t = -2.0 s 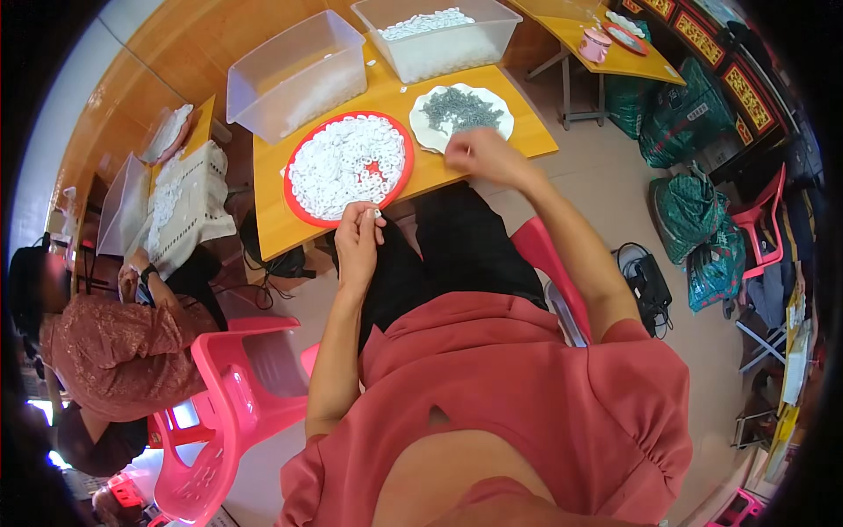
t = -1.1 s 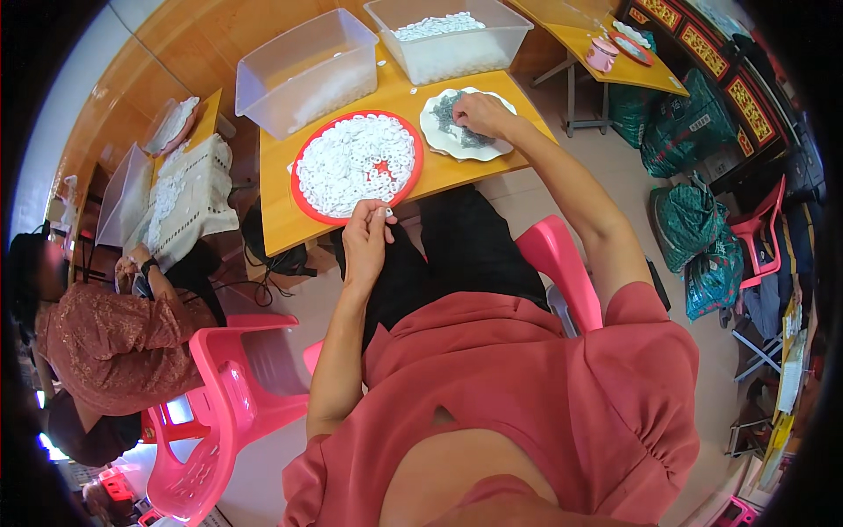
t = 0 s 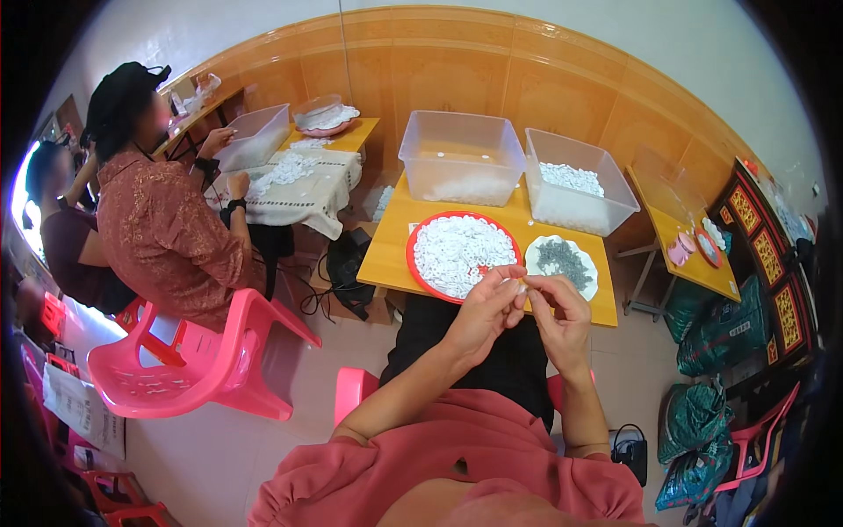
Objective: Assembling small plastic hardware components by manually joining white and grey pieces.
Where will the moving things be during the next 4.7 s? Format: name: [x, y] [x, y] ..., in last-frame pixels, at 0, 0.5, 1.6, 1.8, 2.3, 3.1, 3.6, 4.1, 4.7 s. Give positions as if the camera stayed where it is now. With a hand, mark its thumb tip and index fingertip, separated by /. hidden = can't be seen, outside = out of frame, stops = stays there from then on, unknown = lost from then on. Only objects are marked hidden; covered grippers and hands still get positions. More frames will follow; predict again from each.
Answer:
small white plastic insert: [522, 285] [517, 298] [520, 280] [520, 278] [520, 278] [410, 219] [409, 223] [482, 258] [486, 264]
small grey metal spring: [526, 286] [522, 299] [529, 282] [529, 281] [526, 281] [413, 223] [413, 228] hidden hidden
white plastic cord-lock shell: hidden hidden hidden hidden hidden hidden hidden [512, 268] [486, 288]
left hand: [516, 282]/[521, 272] [517, 293]/[523, 290] [516, 283]/[517, 278] [516, 281]/[517, 276] [516, 283]/[518, 278] [404, 226]/[408, 221] [400, 228]/[405, 223] [477, 261]/[479, 258] [478, 264]/[490, 260]
right hand: [534, 295]/[530, 285] [534, 301]/[532, 291] [543, 285]/[541, 269] [544, 282]/[543, 269] [540, 283]/[550, 275] [513, 273]/[515, 272] [497, 273]/[502, 272] [513, 276]/[506, 275] [508, 296]/[504, 288]

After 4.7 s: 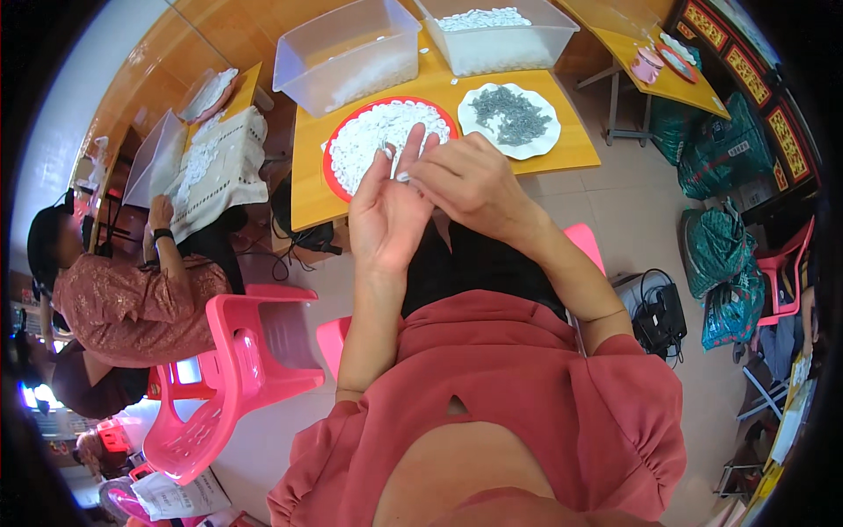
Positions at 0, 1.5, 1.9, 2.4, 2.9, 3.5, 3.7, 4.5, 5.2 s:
small white plastic insert: [387, 150] [419, 161] [422, 161] [419, 162] [438, 168] [426, 160] [427, 159] [438, 168] [430, 166]
small grey metal spring: hidden [426, 165] [429, 164] [436, 168] [444, 173] [434, 160] [435, 160] hidden hidden
white plastic cord-lock shell: [403, 177] [444, 148] [443, 149] [438, 154] [452, 140] [446, 150] [447, 150] [448, 164] [433, 162]
left hand: [377, 155]/[390, 144] [408, 167]/[411, 163] [417, 167]/[415, 162] [415, 168]/[413, 160] [431, 172]/[433, 161] [420, 164]/[419, 159] [422, 166]/[419, 160] [447, 173]/[448, 149] [436, 171]/[436, 146]
right hand: [435, 174]/[425, 168] [457, 150]/[438, 134] [459, 154]/[441, 141] [454, 164]/[439, 141] [463, 146]/[458, 117] [459, 149]/[446, 133] [458, 150]/[445, 135] [467, 159]/[476, 143] [452, 159]/[450, 175]

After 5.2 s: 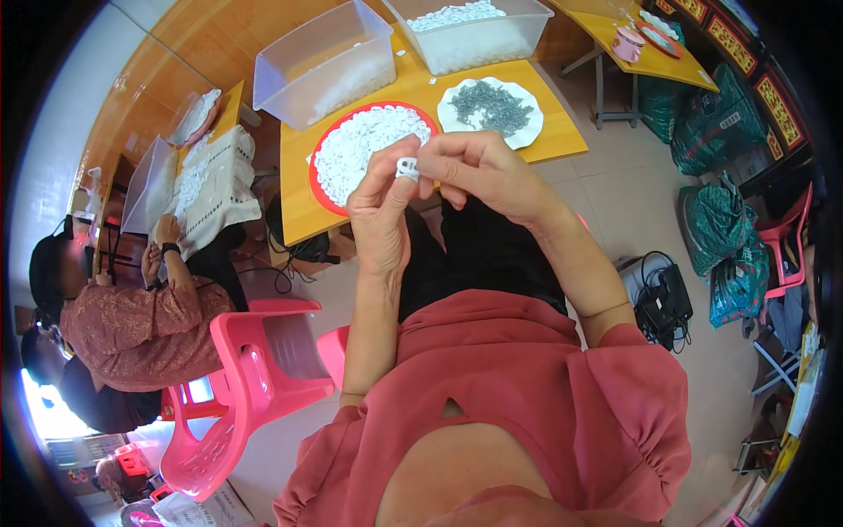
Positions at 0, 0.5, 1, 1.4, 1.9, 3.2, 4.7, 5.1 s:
left hand: [413, 175]/[411, 149] [400, 169]/[408, 148] [398, 181]/[412, 153] [393, 176]/[408, 152] [418, 165]/[416, 140] [283, 172]/[293, 157] [376, 164]/[372, 147] [375, 163]/[372, 149]
right hand: [426, 161]/[427, 177] [416, 180]/[421, 176] [417, 193]/[428, 174] [417, 178]/[424, 170] [428, 154]/[442, 190] [413, 151]/[409, 148] [493, 101]/[492, 99] [485, 110]/[489, 107]

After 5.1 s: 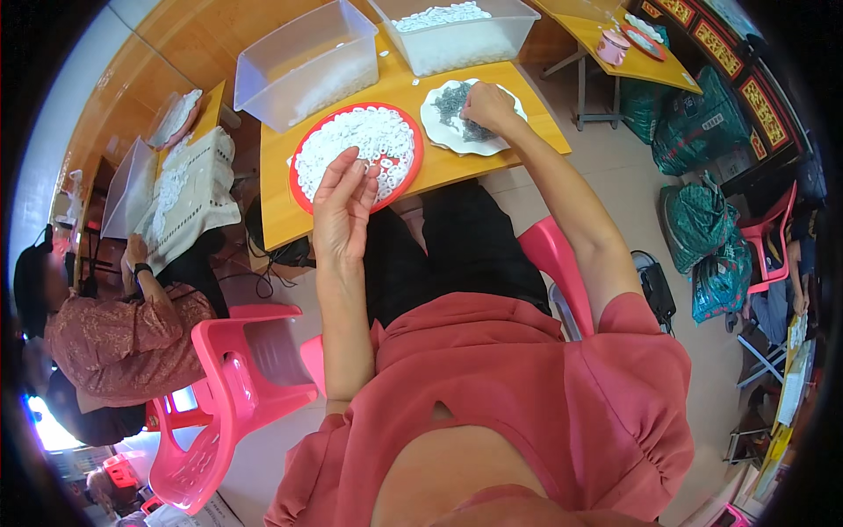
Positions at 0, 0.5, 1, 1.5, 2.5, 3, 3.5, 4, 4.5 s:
small white plastic insert: [362, 162] [366, 161] [377, 161] [384, 165] [384, 163] [387, 165] [393, 168] [341, 159] [308, 160]
small grey metal spring: hidden hidden [404, 132] [393, 166] [393, 163] [392, 165] [398, 168] hidden hidden
left hand: [357, 167]/[354, 152] [359, 166]/[356, 151] [375, 166]/[368, 150] [380, 172]/[375, 155] [381, 172]/[374, 154] [385, 171]/[380, 156] [391, 173]/[386, 159] [342, 166]/[335, 151] [306, 167]/[299, 152]
right hand: [467, 112]/[472, 109] [469, 113]/[470, 108] [422, 137]/[414, 133] [406, 162]/[395, 154] [405, 162]/[394, 152] [405, 162]/[410, 147] [408, 166]/[428, 158] [414, 145]/[410, 131] [400, 142]/[397, 139]

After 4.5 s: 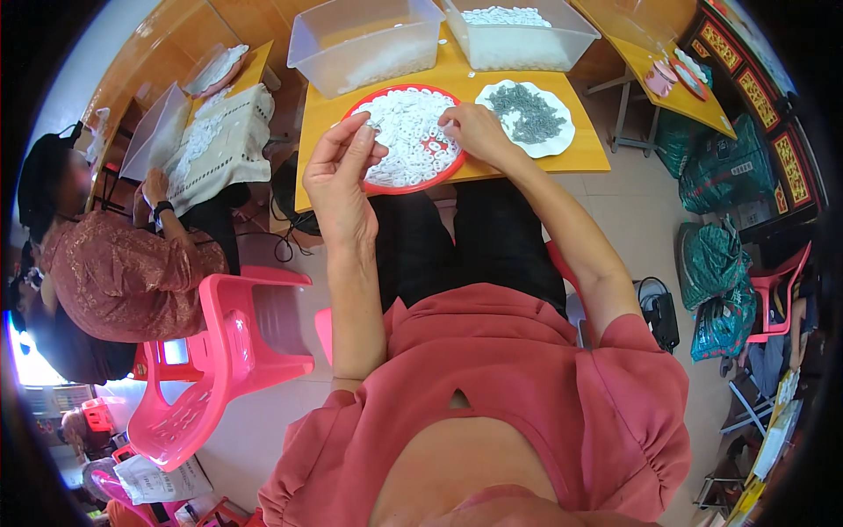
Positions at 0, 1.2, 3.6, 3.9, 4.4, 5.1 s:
small white plastic insert: [369, 125] [369, 126] [426, 142] [430, 142] stops
left hand: [366, 131]/[360, 116] [367, 132]/[362, 116] [416, 145]/[420, 129] [421, 147]/[423, 130] stops
right hand: [448, 129]/[446, 126] [435, 146]/[437, 141] [449, 160]/[436, 151] stops

